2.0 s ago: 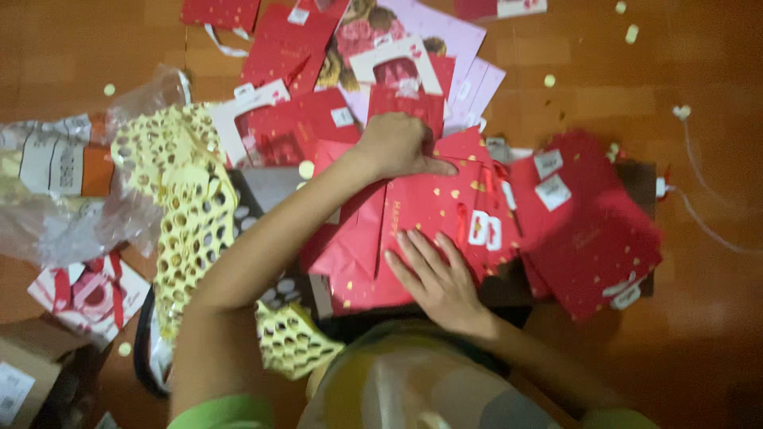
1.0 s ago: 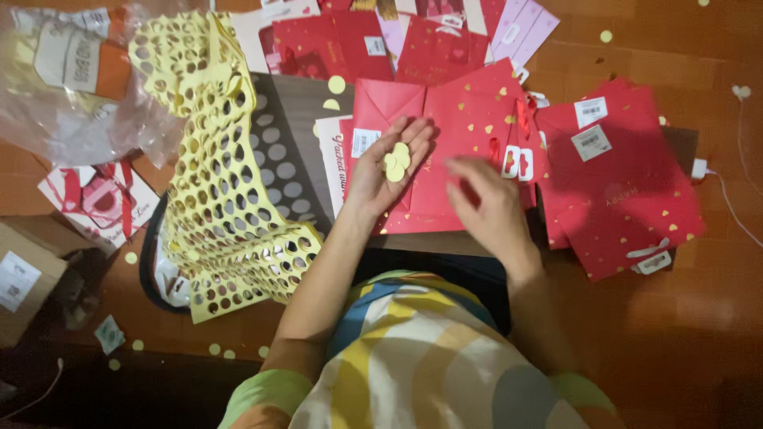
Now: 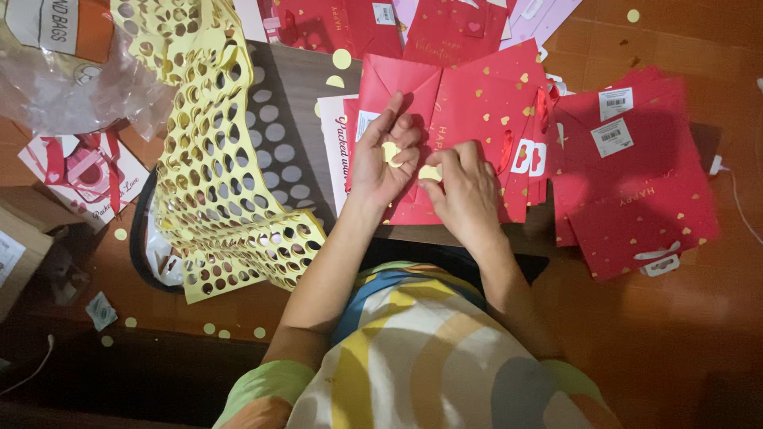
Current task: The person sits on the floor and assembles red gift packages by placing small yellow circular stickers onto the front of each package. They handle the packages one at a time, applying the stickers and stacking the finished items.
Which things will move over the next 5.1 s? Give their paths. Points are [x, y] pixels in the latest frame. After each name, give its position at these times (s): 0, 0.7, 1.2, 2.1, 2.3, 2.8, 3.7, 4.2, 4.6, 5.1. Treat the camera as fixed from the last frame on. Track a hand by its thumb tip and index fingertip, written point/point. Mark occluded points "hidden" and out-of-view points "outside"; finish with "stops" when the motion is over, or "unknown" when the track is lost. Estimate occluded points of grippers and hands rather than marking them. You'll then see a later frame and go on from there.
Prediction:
red gift bag with gold hearts: [439, 143] [439, 143] [439, 143] [439, 143] [439, 143] [439, 143] [439, 143] [427, 153] [429, 156] [426, 165]
handful of yellow round stickers: [392, 154] [399, 162] [404, 157] [413, 148] [409, 152] [411, 152] [378, 141] [408, 154] [411, 158] [394, 155]
left hand: [385, 111]/[403, 95] [398, 121]/[422, 108] [395, 122]/[428, 112] [437, 140]/[435, 148] [432, 140]/[439, 157] [429, 139]/[437, 137] [364, 133]/[379, 147] [399, 146]/[402, 155] [403, 148]/[407, 160] [385, 146]/[392, 162]
right hand: [422, 183]/[434, 160] [426, 161]/[440, 148] [441, 139]/[441, 131] [443, 151]/[446, 132] [442, 150]/[439, 133] [440, 147]/[439, 130] [422, 156]/[432, 154] [421, 159]/[426, 154] [433, 151]/[446, 150] [413, 237]/[409, 190]

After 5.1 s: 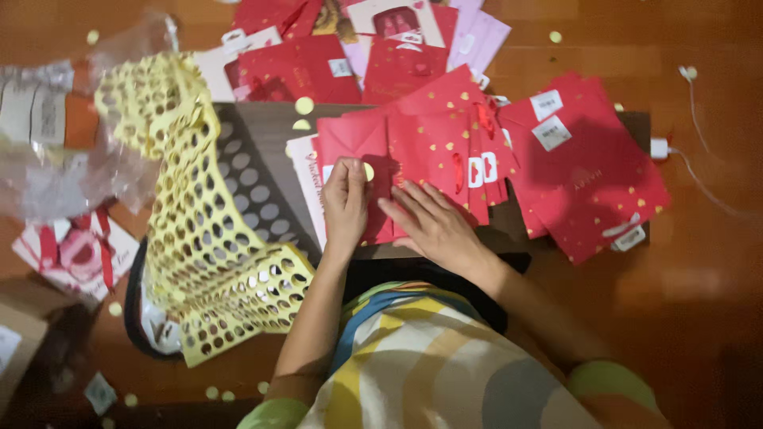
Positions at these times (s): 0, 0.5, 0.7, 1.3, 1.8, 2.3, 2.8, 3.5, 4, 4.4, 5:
red gift bag with gold hearts: [396, 176] [417, 187] [478, 178] [586, 189] [580, 168] stops
red gift bag with gold hearts: hidden hidden [405, 189] [405, 189] [405, 189] [400, 182] [450, 148] [405, 145] [402, 154] [400, 155] [408, 160]
handful of yellow round stickers: [366, 172] [339, 191] [362, 193] [489, 226] [433, 220] [352, 193] [308, 206] [380, 190] [419, 203] [446, 216] [445, 222]
left hand: [356, 165]/[365, 179] [324, 179]/[340, 190] [341, 179]/[358, 189] [485, 215]/[482, 231] [436, 213]/[436, 215] [347, 184]/[351, 189] [290, 202]/[293, 203] [384, 181]/[386, 183] [422, 197]/[416, 198] [450, 209]/[443, 208] [452, 216]/[445, 215]
right hand: [398, 245]/[384, 199] [437, 231]/[420, 211] [489, 218]/[491, 203] [526, 233]/[554, 187] [485, 208]/[492, 185] [415, 234]/[388, 194] [509, 174]/[500, 156] [443, 135]/[478, 53] [454, 151]/[496, 84] [465, 128]/[496, 65] [489, 142]/[516, 89]

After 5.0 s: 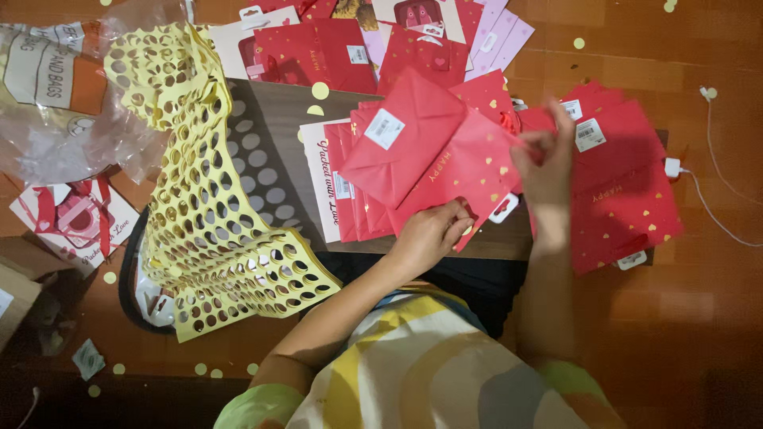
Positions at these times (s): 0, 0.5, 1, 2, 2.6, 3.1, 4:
red gift bag with gold hearts: [432, 161] [424, 139] [428, 141] [423, 146] [433, 181] [437, 185] [630, 196]
handful of yellow round stickers: [463, 228] [458, 224] [401, 158] [420, 153] [411, 188] [420, 206] [501, 292]
left hand: [470, 222]/[463, 220] [464, 217]/[457, 215] [405, 149]/[409, 155] [424, 142]/[423, 145] [416, 176]/[419, 181] [428, 196]/[427, 201] [519, 275]/[512, 281]
right hand: [515, 151]/[550, 99] [474, 92]/[498, 30] [443, 144]/[441, 137] [421, 139]/[425, 127] [426, 192]/[434, 189] [462, 236]/[446, 207] [589, 256]/[620, 233]

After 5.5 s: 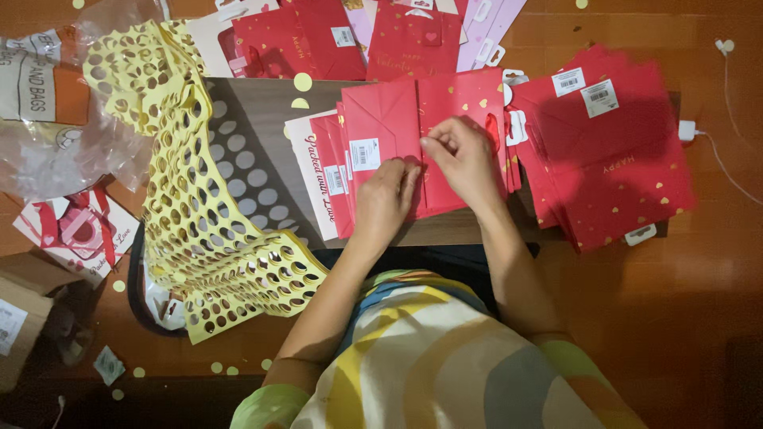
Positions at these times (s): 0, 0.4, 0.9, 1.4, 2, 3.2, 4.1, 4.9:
red gift bag with gold hearts: [422, 145] [421, 147] [421, 148] [421, 147] [418, 148] [654, 152] [639, 149] [639, 149]
handful of yellow round stickers: hidden hidden hidden hidden hidden [431, 186] [360, 173] [372, 169]
yellow round sticker: hidden hidden hidden hidden hidden hidden [392, 160] [292, 126]
left hand: [418, 170]/[409, 171] [411, 164]/[409, 160] [415, 173]/[412, 165] [418, 177]/[416, 166] [413, 183]/[414, 165] [432, 175]/[457, 165] [377, 162]/[387, 147] [304, 140]/[304, 120]
right hand: [425, 140]/[432, 141] [416, 150]/[428, 147] [417, 151]/[429, 142] [439, 151]/[439, 130] [478, 176]/[500, 153] [664, 240]/[691, 241] [404, 159]/[398, 155] [415, 156]/[410, 149]

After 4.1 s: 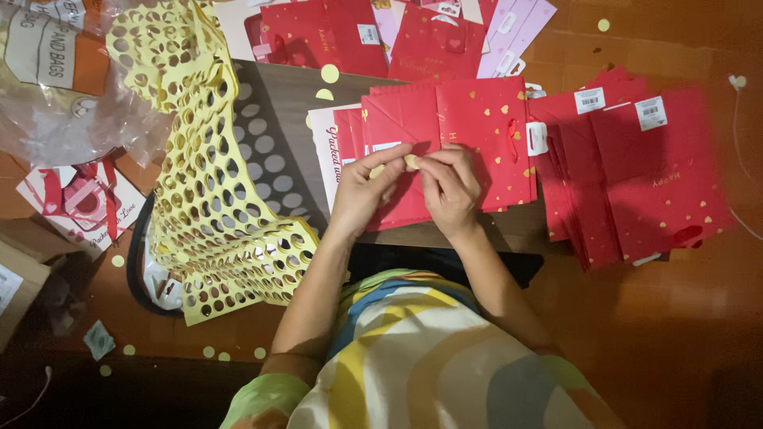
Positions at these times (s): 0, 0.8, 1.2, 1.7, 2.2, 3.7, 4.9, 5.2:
handful of yellow round stickers: [378, 172] [389, 169] [395, 168] [428, 173] [428, 166] hidden [427, 171] [427, 171]
yellow round sticker: [412, 162] [315, 119] stops
yellow round sticker: hidden hidden hidden hidden [442, 155] [462, 154] [453, 151] [454, 151]
left hand: [397, 163]/[407, 148] [325, 134]/[327, 114] [372, 136]/[396, 137] [433, 153]/[450, 133] [448, 158]/[453, 155] [438, 147]/[455, 157] [449, 155]/[457, 151] [450, 156]/[457, 151]
right hand: [424, 162]/[420, 158] [435, 160]/[431, 153] [459, 165]/[455, 156] [464, 172]/[465, 162] [468, 165]/[467, 152] [470, 153]/[472, 142] [459, 161]/[461, 143] [461, 160]/[464, 146]

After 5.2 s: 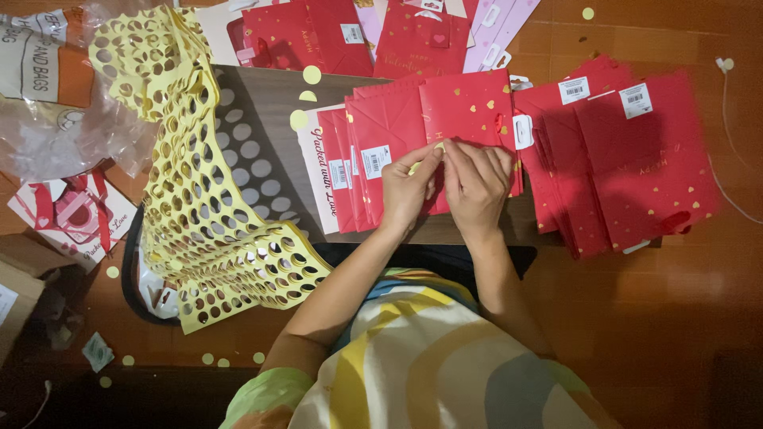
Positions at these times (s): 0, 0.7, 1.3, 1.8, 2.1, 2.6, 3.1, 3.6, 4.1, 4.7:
handful of yellow round stickers: [415, 168] [418, 168] [414, 168] [417, 168] [420, 170] [418, 169] [415, 167] [414, 164] [348, 172] hidden
yellow round sticker: [440, 147] [441, 147] [439, 149] [443, 149] [444, 153] [442, 150] [438, 144] [443, 157] [322, 131] [281, 132]
left hand: [437, 152]/[444, 146] [440, 154]/[446, 144] [435, 152]/[441, 148] [437, 152]/[441, 155] [443, 159]/[450, 160] [441, 157]/[448, 147] [437, 151]/[445, 142] [434, 148]/[444, 159] [314, 145]/[336, 127] [406, 154]/[418, 150]
right hand: [447, 155]/[449, 141] [449, 153]/[449, 138] [446, 157]/[445, 139] [448, 157]/[454, 143] [454, 154]/[452, 145] [450, 156]/[447, 138] [445, 161]/[445, 141] [450, 157]/[453, 152] [462, 148]/[465, 142] [431, 150]/[436, 147]

